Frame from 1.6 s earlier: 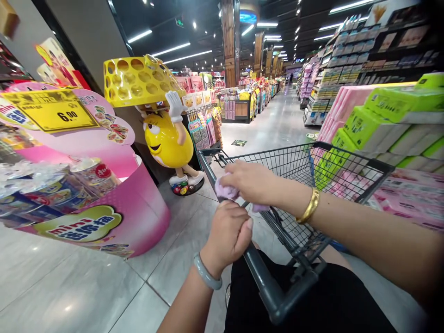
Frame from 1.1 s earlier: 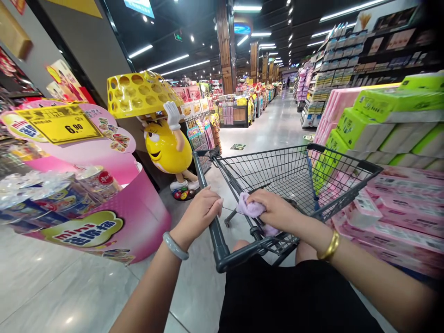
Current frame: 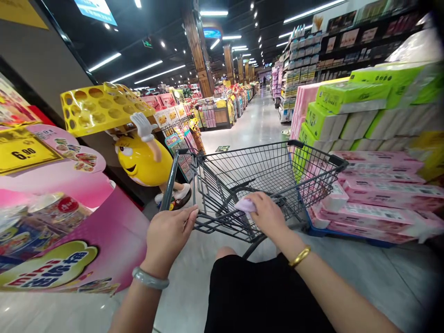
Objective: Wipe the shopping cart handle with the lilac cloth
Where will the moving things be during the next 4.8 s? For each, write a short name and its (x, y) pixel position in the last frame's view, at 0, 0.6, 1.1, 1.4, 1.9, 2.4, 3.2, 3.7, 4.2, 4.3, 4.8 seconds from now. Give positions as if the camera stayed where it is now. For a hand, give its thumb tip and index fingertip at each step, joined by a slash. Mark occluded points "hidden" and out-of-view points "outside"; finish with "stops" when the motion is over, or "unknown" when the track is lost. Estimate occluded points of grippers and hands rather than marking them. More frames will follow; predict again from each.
gray wire shopping cart: (246, 190) (246, 184) (240, 191) (240, 193) (240, 193) (238, 193) stops
lilac cloth: (246, 205) (240, 205) (243, 206) (240, 209) (257, 206) (274, 202) (286, 203) (292, 207) (307, 207) (298, 209) (289, 221)
left hand: (197, 212)/(197, 206) (236, 205)/(234, 199) (235, 200)/(236, 200) (232, 202)/(232, 209) (246, 203)/(247, 210) (243, 200)/(244, 208) (259, 198)/(257, 205) (284, 206)/(286, 202) (287, 207)/(287, 207) (287, 208)/(286, 208) (264, 212)/(265, 217)
right hand: (250, 213)/(241, 202) (248, 208)/(240, 197) (250, 210)/(243, 198) (250, 212)/(244, 199) (265, 213)/(257, 200) (277, 210)/(272, 196) (296, 209)/(291, 196) (300, 215)/(294, 201) (314, 214)/(308, 200) (311, 215)/(305, 202) (298, 225)/(292, 217)

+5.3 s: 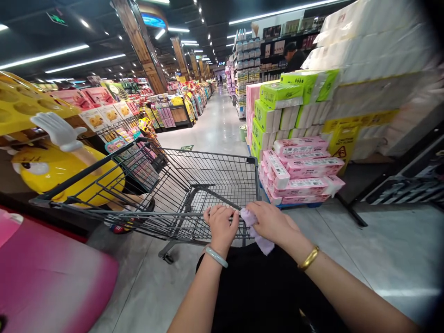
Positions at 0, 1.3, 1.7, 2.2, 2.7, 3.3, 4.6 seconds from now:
gray wire shopping cart: (182, 196) (186, 187) (188, 186) (191, 181) (198, 186) (211, 174) (215, 181)
lilac cloth: (253, 226) (236, 218) (235, 210) (232, 208) (230, 213) (223, 209) (234, 200)
left hand: (236, 211)/(235, 219) (231, 231)/(228, 236) (229, 224)/(227, 222) (224, 222)/(221, 228) (215, 224)/(211, 230) (216, 212)/(217, 212) (219, 215)/(219, 209)
right hand: (259, 220)/(249, 214) (243, 213)/(233, 208) (242, 208)/(230, 202) (239, 208)/(229, 202) (233, 214)/(224, 206) (234, 210)/(225, 200) (244, 206)/(236, 195)

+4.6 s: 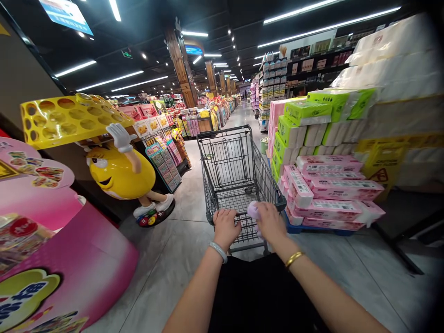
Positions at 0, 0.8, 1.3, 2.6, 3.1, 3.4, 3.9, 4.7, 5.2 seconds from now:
gray wire shopping cart: (237, 190) (239, 191) (240, 193) (249, 188) (248, 185) (250, 184) (249, 183) (244, 182) (242, 182)
lilac cloth: (253, 211) (257, 215) (260, 224) (276, 219) (280, 220) (283, 205) (277, 196) (264, 209) (253, 201)
left hand: (239, 222)/(239, 217) (228, 220)/(229, 218) (254, 232)/(251, 217) (274, 231)/(274, 228) (273, 232)/(273, 228) (285, 228)/(277, 213) (282, 231)/(274, 205) (263, 230)/(255, 202) (250, 230)/(243, 200)
right hand: (263, 218)/(256, 206) (269, 218)/(261, 207) (270, 224)/(258, 215) (286, 222)/(274, 214) (289, 233)/(282, 222) (289, 218)/(282, 204) (282, 210)/(274, 196) (268, 211)/(259, 201) (258, 206)/(250, 196)

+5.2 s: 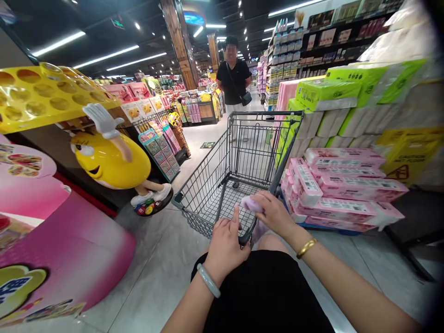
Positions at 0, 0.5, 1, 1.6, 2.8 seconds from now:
gray wire shopping cart: (239, 182) (234, 184) (237, 183) (246, 182) (249, 180)
lilac cloth: (252, 205) (244, 197) (261, 218) (271, 222) (282, 203)
left hand: (246, 243)/(239, 206) (230, 236)/(223, 205) (251, 247)/(248, 217) (263, 240)/(267, 212) (278, 199)/(284, 182)
right hand: (258, 212)/(249, 200) (249, 210)/(241, 197) (261, 227)/(270, 214) (270, 223)/(276, 217) (279, 204)/(286, 196)

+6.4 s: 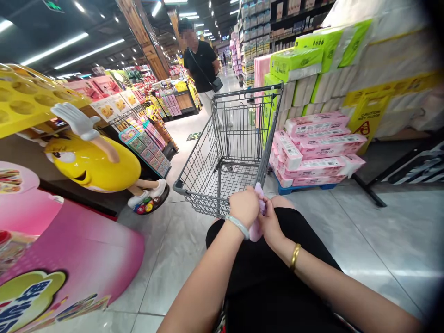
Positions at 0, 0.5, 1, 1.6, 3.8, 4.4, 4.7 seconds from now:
gray wire shopping cart: (230, 157) (230, 158) (230, 159) (219, 161) (216, 170) stops
lilac cloth: (258, 205) (250, 193) (235, 196) (227, 204) (206, 215) (215, 218) (218, 214)
left hand: (256, 193)/(250, 194) (235, 201)/(234, 206) (233, 205)/(234, 205) (222, 207)/(219, 205) (191, 196)/(187, 200) unknown
right hand: (253, 209)/(259, 199) (255, 211)/(246, 204) (242, 200)/(231, 202) (231, 204)/(228, 208) (197, 213)/(197, 212) (199, 210)/(198, 209) (199, 207)/(196, 206)

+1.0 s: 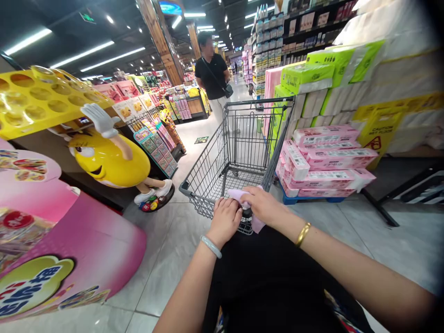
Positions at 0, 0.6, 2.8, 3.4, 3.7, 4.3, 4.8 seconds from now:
gray wire shopping cart: (239, 165) (229, 166) (224, 174) (223, 173) stops
lilac cloth: (243, 200) (234, 207) (212, 217) (219, 221) (222, 217) (216, 195) (216, 192)
left hand: (240, 208)/(241, 209) (230, 209)/(227, 207) (199, 197)/(195, 200) unknown
right hand: (249, 204)/(239, 206) (239, 207)/(235, 211) (203, 214)/(203, 214) (205, 212)/(203, 211) (204, 208)/(201, 208) (216, 199)/(211, 196) (221, 199)/(216, 196)

